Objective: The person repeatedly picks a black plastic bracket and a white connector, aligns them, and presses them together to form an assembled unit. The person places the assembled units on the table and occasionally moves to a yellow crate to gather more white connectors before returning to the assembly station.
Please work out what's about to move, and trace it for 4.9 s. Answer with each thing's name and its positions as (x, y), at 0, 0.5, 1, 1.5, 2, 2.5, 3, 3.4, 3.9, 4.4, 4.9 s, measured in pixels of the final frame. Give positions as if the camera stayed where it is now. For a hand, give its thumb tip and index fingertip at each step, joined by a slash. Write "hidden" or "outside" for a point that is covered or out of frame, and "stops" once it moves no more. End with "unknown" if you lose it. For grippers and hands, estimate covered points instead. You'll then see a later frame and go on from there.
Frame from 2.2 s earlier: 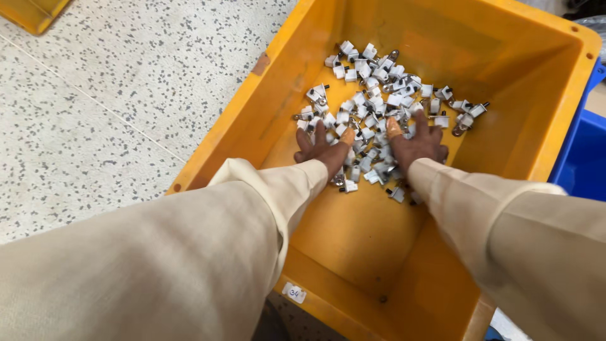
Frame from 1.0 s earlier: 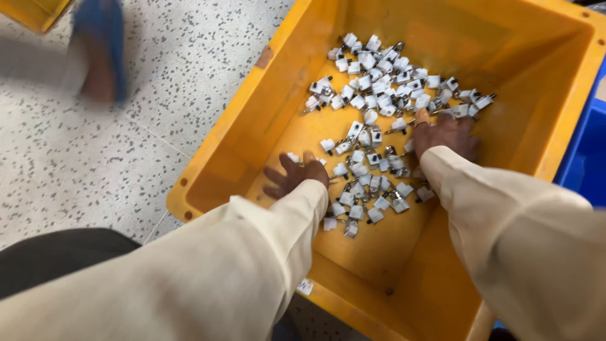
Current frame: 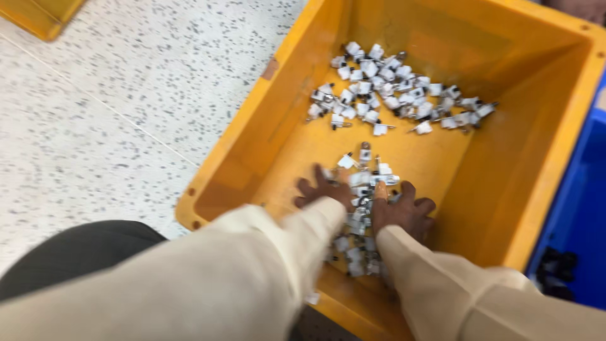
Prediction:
handful of white connectors: (364, 201) (366, 179) (423, 87) hidden hidden hidden hidden hidden hidden hidden hidden
left hand: (344, 174)/(312, 163) (362, 163)/(357, 159) (420, 93)/(418, 77) unknown
right hand: (383, 190)/(406, 185) (376, 170)/(366, 173) (436, 85)/(416, 85) unknown

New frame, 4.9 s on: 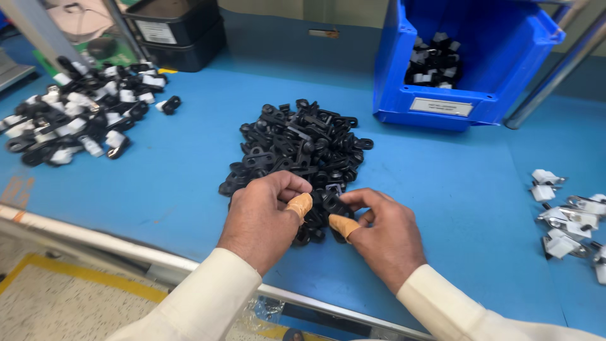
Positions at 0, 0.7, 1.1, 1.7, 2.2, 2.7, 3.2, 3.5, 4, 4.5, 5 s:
black plastic bracket: (335, 207) (421, 259) (427, 278) (422, 273) (424, 275) (429, 274) (461, 249) (457, 250) (441, 240) (441, 238) (437, 230)
white connector with metal tab: hidden (558, 253) (544, 248) (490, 240) (503, 246) (478, 234) (480, 235) (468, 237) (452, 241) (448, 235) (443, 227)
left hand: (303, 207)/(308, 193) (402, 255)/(407, 228) (424, 268)/(421, 258) (421, 263)/(412, 256) (418, 265)/(411, 259) (418, 263)/(412, 257) (442, 236)/(439, 236) (441, 240)/(436, 240) (430, 233)/(433, 244) (431, 236)/(430, 237) (431, 241)/(425, 241)
right hand: (342, 225)/(343, 197) (568, 250)/(603, 255) (542, 262)/(551, 243) (488, 249)/(484, 228) (505, 259)/(519, 227) (468, 241)/(486, 220) (481, 248)/(481, 230) (465, 247)/(470, 231) (456, 254)/(458, 227) (458, 249)/(449, 218) (463, 241)/(442, 220)

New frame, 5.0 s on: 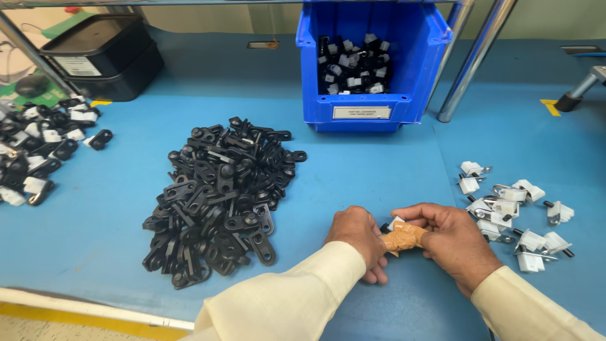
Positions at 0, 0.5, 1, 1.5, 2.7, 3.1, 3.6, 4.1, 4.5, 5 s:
black plastic bracket: (386, 230) (387, 237) (391, 239) (382, 232) (384, 225) (391, 228) (389, 226) (384, 229) (393, 230) (397, 214)
white connector with metal tab: (397, 224) (388, 222) (388, 218) (392, 223) (380, 221) (384, 222) (379, 222) (385, 223) (405, 233) (399, 219)
left hand: (381, 242)/(376, 243) (365, 224)/(374, 231) (377, 241)/(381, 240) (394, 247)/(377, 217) (385, 237)/(382, 214) (395, 233)/(379, 218) (390, 235)/(377, 220) (397, 235)/(377, 223) (388, 245)/(394, 227) (384, 231)/(392, 224)
right hand: (416, 237)/(395, 218) (390, 223)/(383, 215) (396, 217)/(389, 211) (398, 229)/(394, 220) (408, 251)/(399, 235) (424, 239)/(408, 233) (418, 237)/(405, 232) (416, 231)/(406, 234) (416, 223)/(407, 224) (412, 216)/(408, 223)

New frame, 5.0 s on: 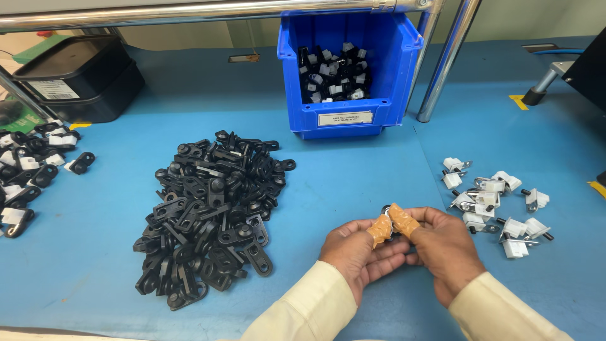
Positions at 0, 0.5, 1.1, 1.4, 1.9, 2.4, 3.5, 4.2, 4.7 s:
black plastic bracket: (387, 214) (389, 213) (389, 206) (390, 214) (399, 220) (398, 225) (394, 227) (374, 129) hidden
white connector with metal tab: (389, 219) (390, 215) (389, 207) (389, 212) (399, 222) (395, 222) (400, 222) (364, 125) hidden
left hand: (376, 232)/(383, 224) (383, 228)/(387, 223) (386, 222)/(386, 215) (388, 214)/(388, 220) (393, 238)/(391, 230) (385, 230)/(389, 226) (396, 237)/(390, 220) (356, 258)/(344, 239) (276, 202)/(277, 194)
right hand: (401, 215)/(398, 222) (413, 217)/(397, 213) (415, 218)/(399, 211) (422, 209)/(406, 218) (419, 207)/(404, 211) (422, 244)/(402, 214) (419, 225)/(405, 211) (388, 144)/(384, 130) (459, 181)/(453, 163)

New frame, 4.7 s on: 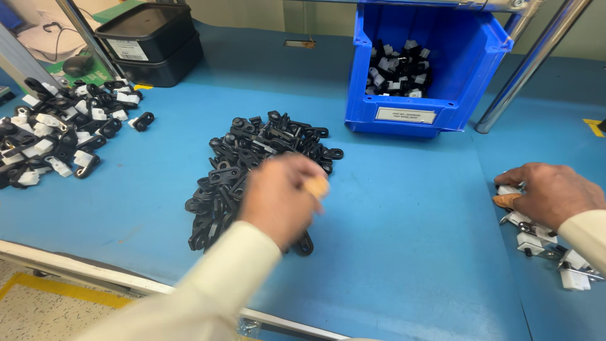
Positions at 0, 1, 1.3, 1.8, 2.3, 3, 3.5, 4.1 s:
black plastic bracket: hidden (273, 137) (301, 114) (400, 238) (406, 247) (413, 244) (408, 240) (408, 237)
white connector with metal tab: (508, 191) (449, 213) (450, 214) (449, 228) (444, 235) (428, 241) (420, 236) (421, 241)
left hand: (318, 189)/(320, 181) (266, 142)/(264, 129) (294, 126)/(297, 112) (390, 248)/(384, 238) (405, 245)/(398, 236) (407, 251)/(398, 251) (402, 241)/(404, 244) (397, 228)/(402, 237)
right hand: (506, 202)/(502, 182) (454, 232)/(450, 200) (452, 227)/(453, 200) (446, 241)/(451, 217) (444, 244)/(445, 227) (432, 257)/(432, 226) (426, 249)/(425, 224) (432, 252)/(422, 230)

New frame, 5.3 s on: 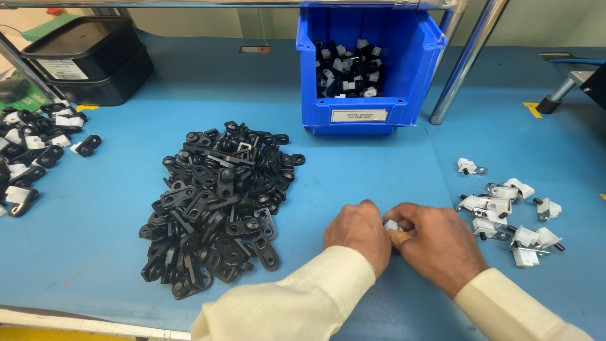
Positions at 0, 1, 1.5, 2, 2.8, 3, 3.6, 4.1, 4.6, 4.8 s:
black plastic bracket: hidden (385, 238) (383, 236) (380, 227) (371, 218) (372, 218) (377, 223) (378, 224) (378, 220) (380, 220)
white connector with metal tab: (391, 225) (390, 220) (389, 218) (387, 225) (375, 213) (375, 214) (376, 220) (379, 221) stops
left hand: (385, 239)/(370, 230) (369, 230)/(376, 231) (373, 242)/(367, 233) (394, 246)/(370, 232) (376, 233)/(365, 209) (380, 230)/(369, 211) (383, 235)/(377, 211) (385, 236)/(382, 210) (386, 234)/(381, 210) (386, 239)/(379, 210)
right hand: (390, 235)/(390, 215) (390, 225)/(385, 213) (395, 219)/(389, 212) (396, 218)/(388, 214) (395, 211)/(388, 220) (393, 216)/(391, 224) (406, 229)/(389, 220) (400, 226)/(391, 228) (398, 227)/(389, 236) (400, 233)/(389, 229)

